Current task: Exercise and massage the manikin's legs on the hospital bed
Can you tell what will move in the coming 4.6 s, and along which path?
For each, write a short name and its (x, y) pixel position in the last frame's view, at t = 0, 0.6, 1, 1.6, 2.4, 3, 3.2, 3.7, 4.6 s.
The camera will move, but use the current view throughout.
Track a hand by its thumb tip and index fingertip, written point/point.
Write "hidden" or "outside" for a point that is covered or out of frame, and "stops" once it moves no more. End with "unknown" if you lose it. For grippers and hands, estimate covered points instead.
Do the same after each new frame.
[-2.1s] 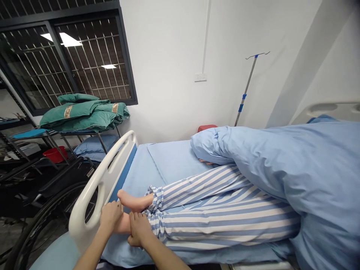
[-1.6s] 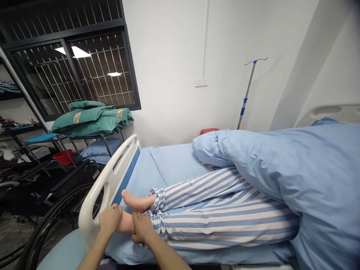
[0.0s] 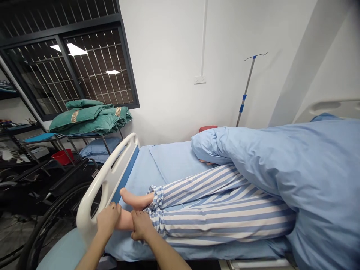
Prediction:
blue and white striped pajama trousers: (222, 205) (222, 205) (222, 205) (216, 206) (215, 206) (222, 206) (222, 204) (222, 205) (214, 206)
right hand: (134, 234)/(133, 217) (133, 233)/(134, 216) (134, 233)/(134, 215) (148, 212)/(147, 214) (156, 208)/(154, 210) (172, 210)/(172, 210) (175, 206)/(173, 207) (176, 204)/(174, 206) (139, 193)/(136, 192)

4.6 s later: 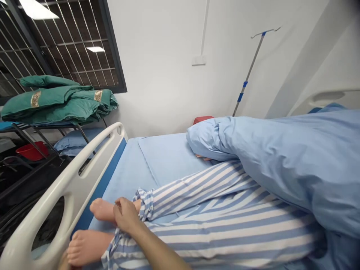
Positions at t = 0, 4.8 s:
right hand: (118, 206)/(115, 203) (108, 229)/(114, 231)

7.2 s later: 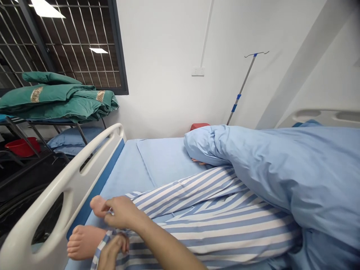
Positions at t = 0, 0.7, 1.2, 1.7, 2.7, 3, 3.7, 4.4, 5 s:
blue and white striped pajama trousers: (207, 220) (208, 213) (206, 212) (201, 212) (200, 209) stops
right hand: (111, 214)/(103, 212) (140, 187)/(140, 194) (143, 182)/(144, 191) (145, 178)/(147, 186) (157, 172)/(159, 181) (156, 173)/(157, 182) (162, 172)/(163, 182) (166, 170)/(167, 178) (171, 171)/(172, 180)

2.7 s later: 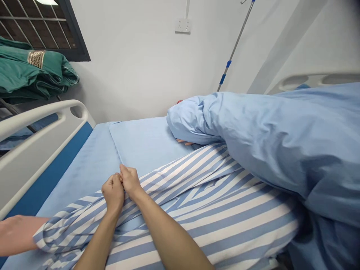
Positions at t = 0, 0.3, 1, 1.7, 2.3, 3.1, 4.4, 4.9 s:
left hand: (118, 176)/(120, 186) (117, 175)/(119, 186) (125, 173)/(125, 183) (131, 166)/(133, 175) (141, 167)/(140, 176) (148, 159)/(150, 168) (162, 155)/(165, 163) (163, 156)/(166, 163)
right hand: (121, 166)/(124, 178) (120, 167)/(123, 179) (129, 164)/(131, 177) (135, 161)/(138, 172) (144, 161)/(147, 172) (152, 156)/(153, 166) (167, 148)/(169, 159) (166, 147)/(171, 156)

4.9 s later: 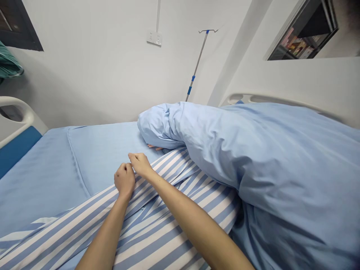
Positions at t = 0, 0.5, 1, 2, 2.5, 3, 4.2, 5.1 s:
left hand: (128, 165)/(131, 173) (133, 164)/(133, 173) (137, 158)/(139, 166) (143, 160)/(143, 167) (148, 153)/(151, 160) unknown
right hand: (130, 155)/(135, 165) (137, 156)/(140, 167) (142, 152)/(144, 163) (147, 152)/(150, 162) (153, 146)/(155, 155) (152, 145)/(156, 153) (164, 141)/(164, 149) (173, 138)/(174, 146)

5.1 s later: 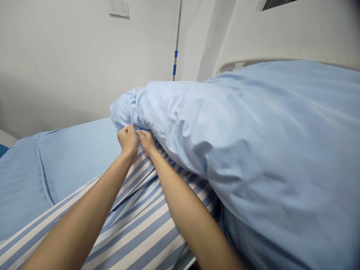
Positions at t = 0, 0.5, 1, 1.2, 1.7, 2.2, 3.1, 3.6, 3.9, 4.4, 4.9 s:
right hand: (138, 130)/(141, 139) (138, 131)/(142, 138) (139, 128)/(144, 135) (143, 131)/(146, 138) (140, 132)/(144, 138) (133, 145)/(136, 149) unknown

